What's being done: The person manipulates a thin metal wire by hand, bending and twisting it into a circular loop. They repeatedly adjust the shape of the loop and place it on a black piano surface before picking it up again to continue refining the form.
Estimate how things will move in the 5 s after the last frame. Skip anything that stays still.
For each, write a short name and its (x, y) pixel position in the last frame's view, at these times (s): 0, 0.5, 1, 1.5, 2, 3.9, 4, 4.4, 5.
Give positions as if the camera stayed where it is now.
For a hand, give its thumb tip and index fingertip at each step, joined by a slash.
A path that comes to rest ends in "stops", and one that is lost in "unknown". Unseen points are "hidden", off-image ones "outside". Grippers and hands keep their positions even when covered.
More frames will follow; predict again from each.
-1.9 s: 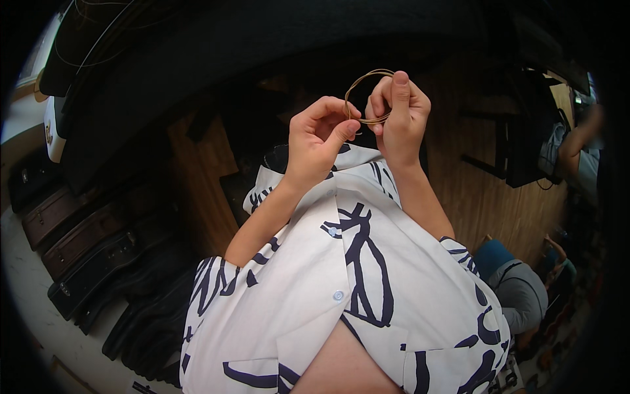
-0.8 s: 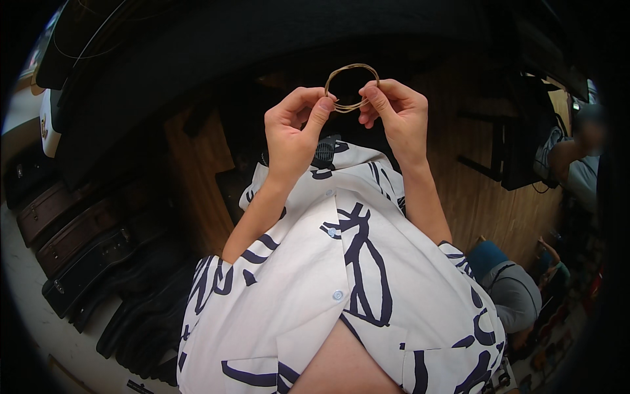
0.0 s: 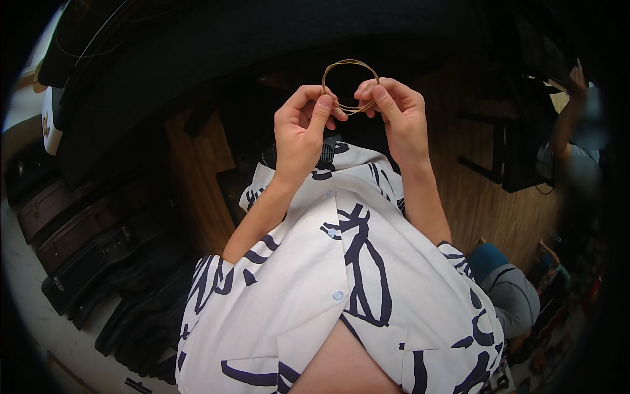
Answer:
coiled brass-colored guitar string: (350, 86) (364, 82) outside outside stops
left hand: (331, 97)/(338, 101) (339, 87)/(342, 81) (292, 28)/(290, 19) (294, 28)/(293, 19) (242, 3)/outside unknown
right hand: (373, 88)/(363, 92) (385, 82)/(379, 79) outside outside outside unknown

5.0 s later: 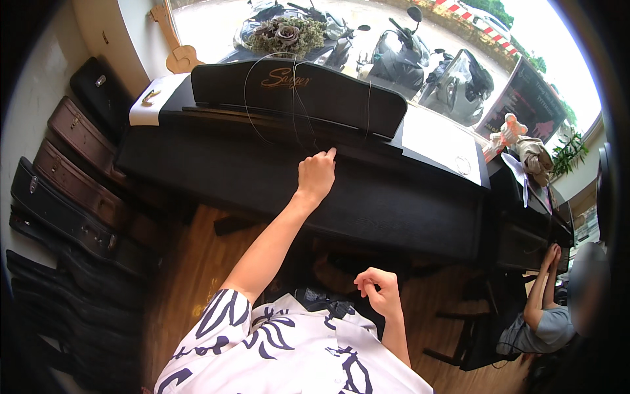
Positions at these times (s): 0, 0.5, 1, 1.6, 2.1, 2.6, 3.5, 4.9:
thin copper-colored guitar string: (369, 108) (368, 115) (366, 114) (420, 175) (345, 224) (406, 286) hidden (407, 284)
left hand: (333, 160)/(332, 158) (332, 163)/(331, 160) (337, 162)/(334, 160) (378, 258)/(380, 254) (400, 298)/(414, 289) (388, 268)/(389, 265) (395, 293)/(393, 284) (382, 287)/(383, 282)
right hand: (367, 282)/(357, 283) (352, 273)/(343, 273) (353, 273)/(344, 273) (381, 233)/(369, 239) (405, 290)/(398, 298) (399, 303)/(389, 320) (383, 305)/(373, 317) (390, 300)/(380, 306)

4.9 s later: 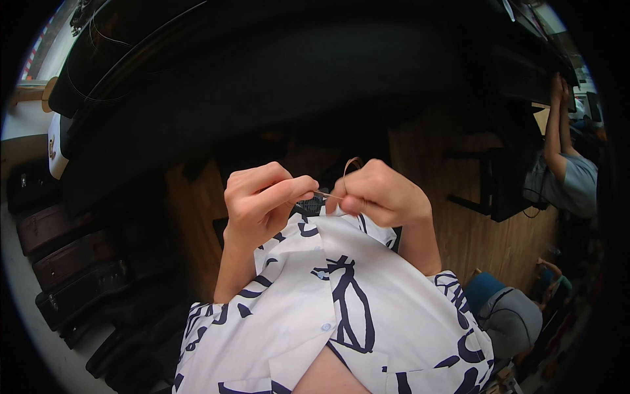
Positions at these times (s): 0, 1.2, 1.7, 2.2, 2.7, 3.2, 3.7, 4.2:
thin copper-colored guitar string: (346, 179) (359, 157) (346, 163) (338, 183) (334, 153) (344, 145) (326, 148) (332, 149)
left hand: (317, 189)/(314, 182) (329, 184)/(334, 180) (304, 168)/(307, 167) (315, 173)/(318, 164) (301, 150)/(317, 186) (289, 149)/(303, 149) (306, 157)/(312, 152) (331, 158)/(333, 169)
right hand: (338, 205)/(334, 210) (326, 173)/(313, 169) (332, 185)/(353, 195) (363, 196)/(382, 206) (349, 136)/(366, 165) (365, 124)/(380, 151) (350, 131)/(368, 155) (353, 130)/(367, 155)

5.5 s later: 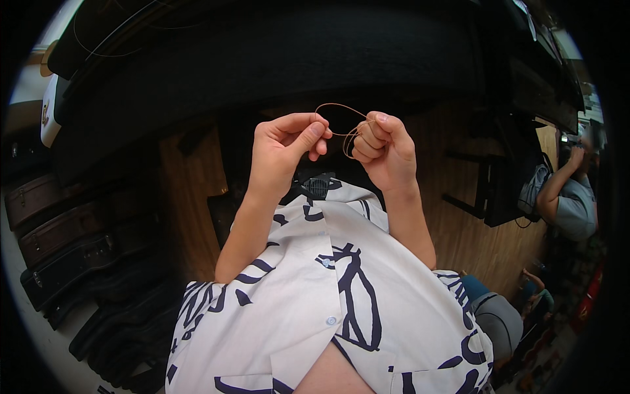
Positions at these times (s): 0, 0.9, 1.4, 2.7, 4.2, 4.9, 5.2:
thin copper-colored guitar string: (345, 128) (348, 128) (369, 121) (376, 125) (366, 131) (369, 127) (366, 131)
left hand: (320, 124)/(327, 121) (356, 151)/(351, 143) (338, 133)/(335, 127) (359, 165)/(364, 142) (348, 143)/(355, 139) (353, 136)/(350, 121) (351, 135)/(350, 128)
right hand: (379, 115)/(391, 142) (379, 114)/(382, 145) (407, 105)/(407, 135) (410, 111)/(406, 141) (399, 113)/(403, 146) (402, 114)/(395, 143) (395, 119)/(388, 146)

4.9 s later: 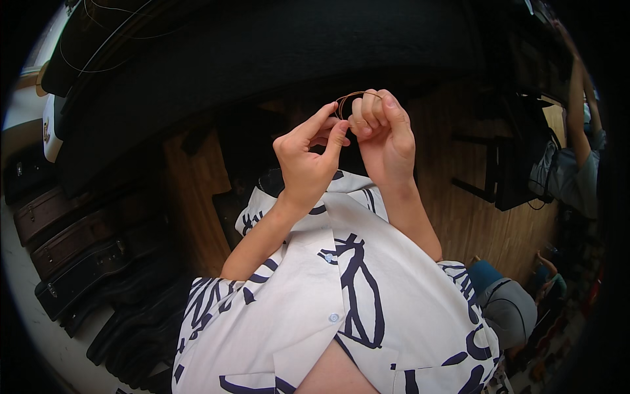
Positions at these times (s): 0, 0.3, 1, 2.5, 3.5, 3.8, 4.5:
thin copper-colored guitar string: (358, 110) (355, 115) (341, 130) (334, 148) (334, 143) (336, 135) (340, 145)
left hand: (343, 122)/(340, 106) (341, 121)/(340, 113) (326, 122)/(329, 119) (329, 151)/(333, 142) (322, 132)/(324, 127) (326, 129)/(329, 121) (329, 135)/(337, 129)
right hand: (391, 93)/(388, 126) (384, 99)/(379, 129) (354, 131)/(349, 123) (344, 130)/(349, 137) (345, 132)/(339, 123) (343, 129)/(343, 127) (347, 136)/(345, 135)

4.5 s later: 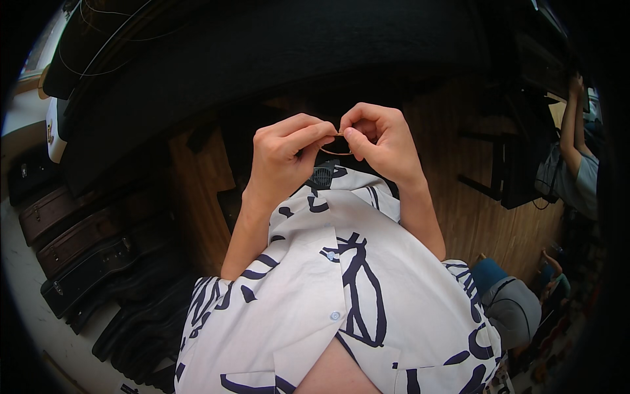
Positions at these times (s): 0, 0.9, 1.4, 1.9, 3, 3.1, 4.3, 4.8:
thin copper-colored guitar string: (337, 144) (338, 152) (333, 161) (335, 165) (330, 125) (330, 128) (321, 121) (333, 121)
left hand: (326, 134)/(333, 128) (341, 159)/(349, 140) (338, 153)/(340, 147) (346, 152)/(341, 147) (341, 125)/(346, 115) (339, 126)/(345, 120) (337, 129)/(334, 124) (317, 112)/(316, 102)
right hand: (344, 134)/(342, 134) (350, 147)/(345, 148) (348, 156)/(349, 155) (351, 147)/(348, 145) (351, 133)/(348, 134) (353, 137)/(348, 139) (346, 126)/(351, 133) (348, 118)/(353, 118)

